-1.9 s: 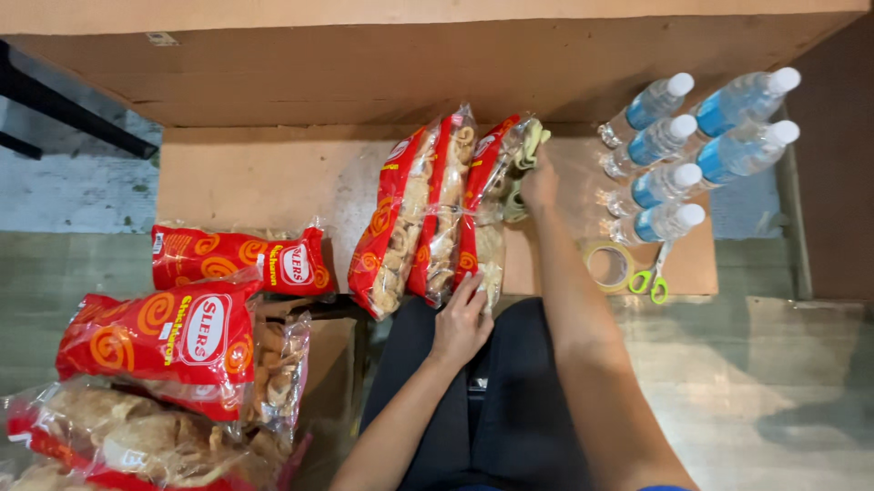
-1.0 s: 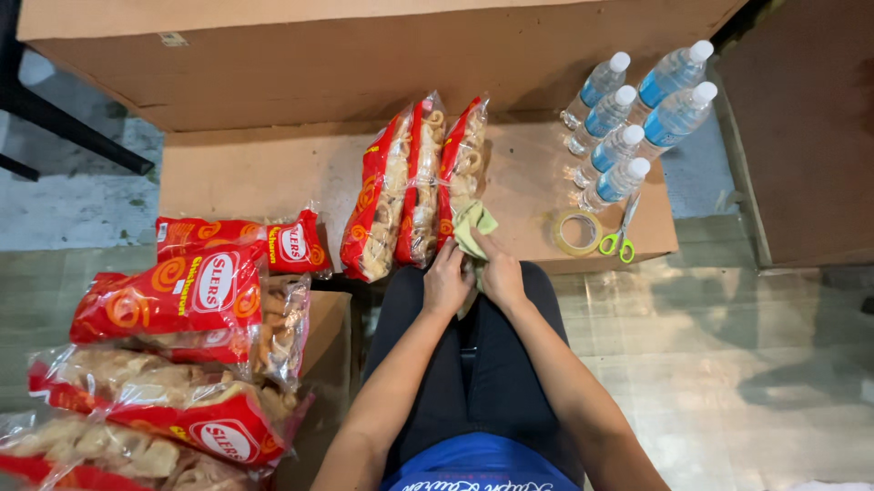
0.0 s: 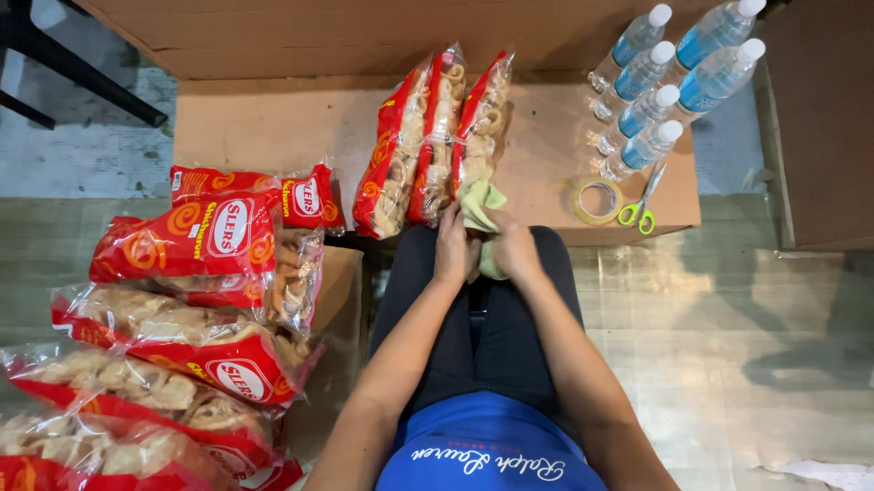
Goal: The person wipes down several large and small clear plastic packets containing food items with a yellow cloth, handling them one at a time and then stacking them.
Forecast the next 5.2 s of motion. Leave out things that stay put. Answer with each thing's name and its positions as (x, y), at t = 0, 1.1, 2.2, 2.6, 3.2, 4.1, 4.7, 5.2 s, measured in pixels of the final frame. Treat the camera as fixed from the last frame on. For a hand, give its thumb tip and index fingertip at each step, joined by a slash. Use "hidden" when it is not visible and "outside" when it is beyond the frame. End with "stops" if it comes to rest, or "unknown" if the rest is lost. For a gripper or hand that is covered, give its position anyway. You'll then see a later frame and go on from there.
yellow-green cloth: (481, 215) (473, 178) (428, 156) (432, 200) (372, 162) (397, 78) (423, 115) (414, 201)
left hand: (483, 235)/(475, 218) (494, 229)/(491, 186) (438, 200)/(437, 166) (417, 243)/(434, 213) (379, 207)/(378, 168) (415, 95)/(409, 59) (445, 150)/(453, 125) (418, 243)/(434, 210)
right hand: (495, 242)/(479, 207) (494, 220)/(500, 182) (503, 197)/(503, 184) (500, 198)/(500, 184) (499, 198)/(499, 183) (493, 198)/(490, 185) (488, 201)/(483, 188) (487, 202)/(481, 191)

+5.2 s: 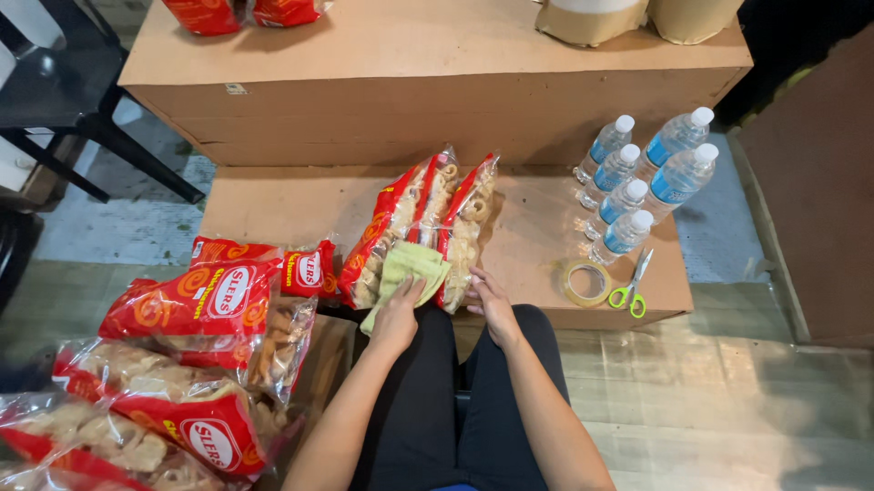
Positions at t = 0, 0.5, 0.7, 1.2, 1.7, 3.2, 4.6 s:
yellow-green cloth: (408, 277) (439, 254) (449, 270) (507, 278) (511, 260) (465, 169) (480, 293)
left hand: (410, 316)/(427, 285) (445, 293)/(461, 263) (452, 311)/(476, 288) (496, 323)/(500, 283) (466, 318)/(459, 295) (471, 309)/(466, 317) (453, 271)/(443, 282)
right hand: (474, 279)/(470, 269) (482, 275)/(481, 263) (487, 271)/(488, 263) (514, 276)/(511, 272) (513, 292)/(510, 269) (471, 185)/(462, 158) (466, 290)/(479, 283)

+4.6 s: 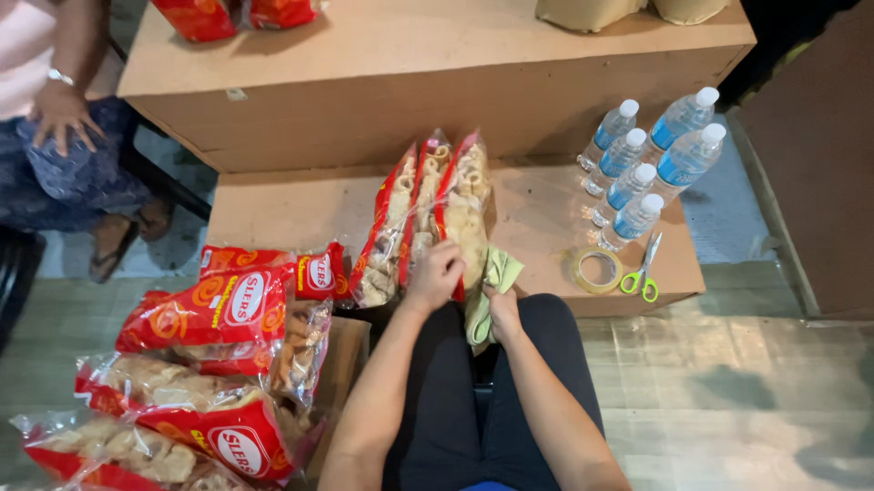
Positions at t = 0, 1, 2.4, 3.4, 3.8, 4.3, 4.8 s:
yellow-green cloth: (492, 286) (605, 304) (409, 289) (441, 242) (368, 309) (448, 236) (483, 212)
bundle of three red and clear snack packets: (427, 221) (486, 269) (456, 253) (451, 248) (448, 251) (441, 247) (437, 250)
left hand: (466, 265)/(457, 277) (429, 245)/(420, 258) (369, 302)/(368, 286) (370, 286)/(383, 301) (358, 284)/(368, 294) (350, 278)/(358, 290) (348, 279)/(358, 290)
right hand: (478, 285)/(490, 277) (614, 306)/(621, 289) (405, 305)/(378, 297) (469, 283)/(454, 238) (388, 332)/(357, 300) (439, 275)/(427, 237) (506, 233)/(476, 203)

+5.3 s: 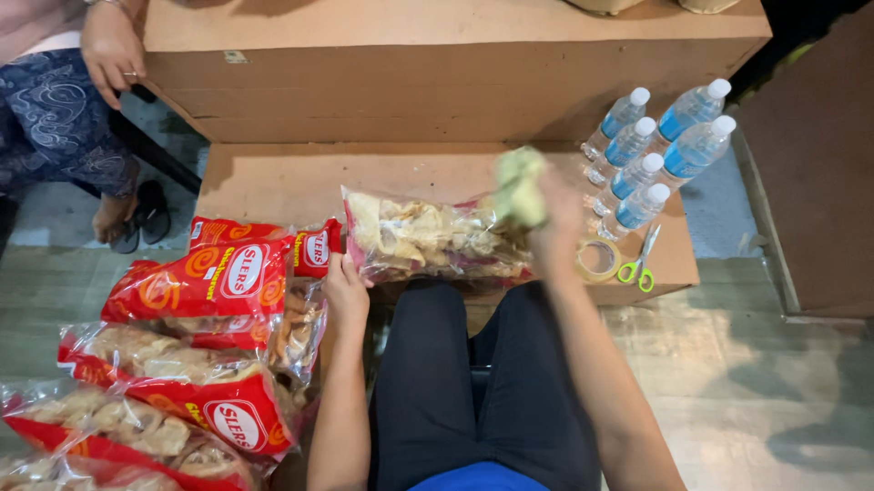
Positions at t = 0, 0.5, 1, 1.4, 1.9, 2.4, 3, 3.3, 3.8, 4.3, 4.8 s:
yellow-green cloth: (519, 188) (519, 235) (491, 234) (500, 190) (546, 193) (519, 229) (578, 253) (576, 220) (524, 225) (558, 243) (552, 249)
left hand: (351, 261)/(359, 270) (349, 261)/(357, 264) (347, 260)/(355, 267) (347, 261)/(356, 267) (347, 259)/(356, 268) (347, 260)/(353, 261) (345, 258)/(350, 264) (342, 258)/(347, 257) (407, 236)/(384, 211) (376, 228)/(337, 204) (379, 237)/(367, 237)
right hand: (541, 208)/(539, 178) (531, 264)/(517, 223) (474, 252)/(484, 213) (495, 206)/(485, 177) (552, 214)/(550, 173) (515, 259)/(500, 222) (575, 263)/(586, 239) (579, 229)/(586, 207) (549, 255)/(528, 226) (550, 251)/(555, 243) (535, 240)/(534, 247)

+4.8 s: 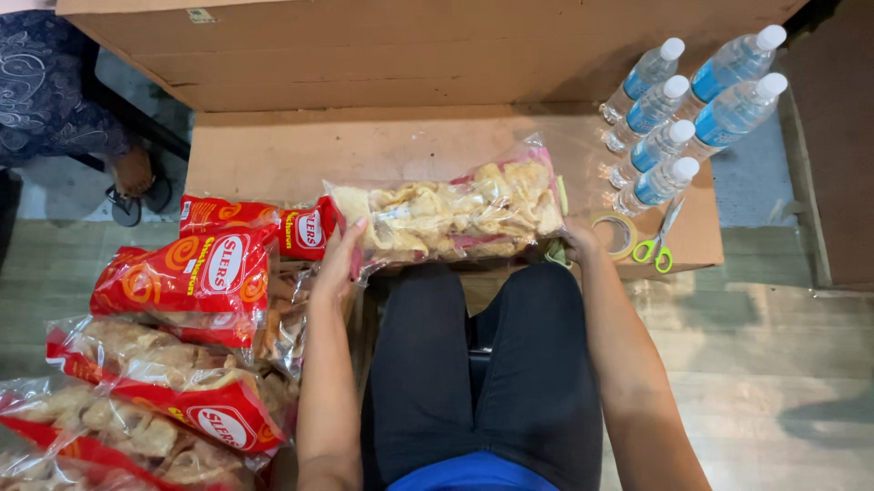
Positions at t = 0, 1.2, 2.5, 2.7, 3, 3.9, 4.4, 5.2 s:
yellow-green cloth: (559, 225) (581, 190) (539, 217) (565, 220) (525, 195) (544, 193) (563, 223) (506, 162)
bundle of three red and clear snack packets: (445, 214) (468, 188) (455, 191) (456, 194) (446, 191) (458, 187) stops
left hand: (366, 219)/(356, 217) (385, 229)/(370, 182) (490, 253)/(479, 216) (490, 254)/(479, 217) (511, 246)/(500, 212) (507, 242)/(500, 214) (519, 251)/(509, 208) (516, 250)/(503, 215)
right hand: (539, 216)/(539, 222) (570, 220)/(570, 198) (556, 236)/(534, 218) (588, 235)/(564, 217) (534, 215)/(529, 187) (563, 198)/(540, 184) (562, 221)/(563, 219) (504, 162)/(488, 150)

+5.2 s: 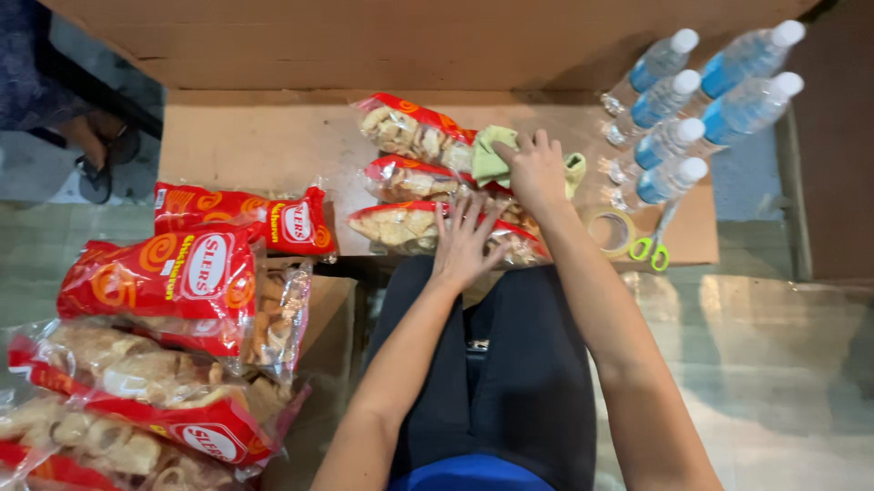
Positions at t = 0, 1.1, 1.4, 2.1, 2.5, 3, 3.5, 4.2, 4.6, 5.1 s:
yellow-green cloth: (508, 158) (557, 206) (571, 223) (417, 206) (411, 207) (363, 179) (381, 145) (375, 156) (377, 156) (396, 162)
bundle of three red and clear snack packets: (451, 181) (445, 180) (441, 187) (435, 191) (441, 183) (442, 180) (444, 181) (443, 179) (446, 176) (450, 182)
left hand: (516, 251)/(503, 214) (512, 247)/(503, 206) (513, 251)/(503, 209) (431, 231)/(407, 202) (429, 235)/(440, 210) (371, 213)/(362, 191) (362, 173)/(371, 145) (368, 158)/(371, 162) (374, 158)/(374, 160) (382, 174)/(399, 168)
right hand: (506, 158)/(489, 145) (551, 222)/(559, 216) (572, 247)/(569, 224) (501, 252)/(498, 228) (486, 262)/(475, 234) (482, 261)/(473, 233) (490, 256)/(482, 232) (499, 256)/(489, 231) stops

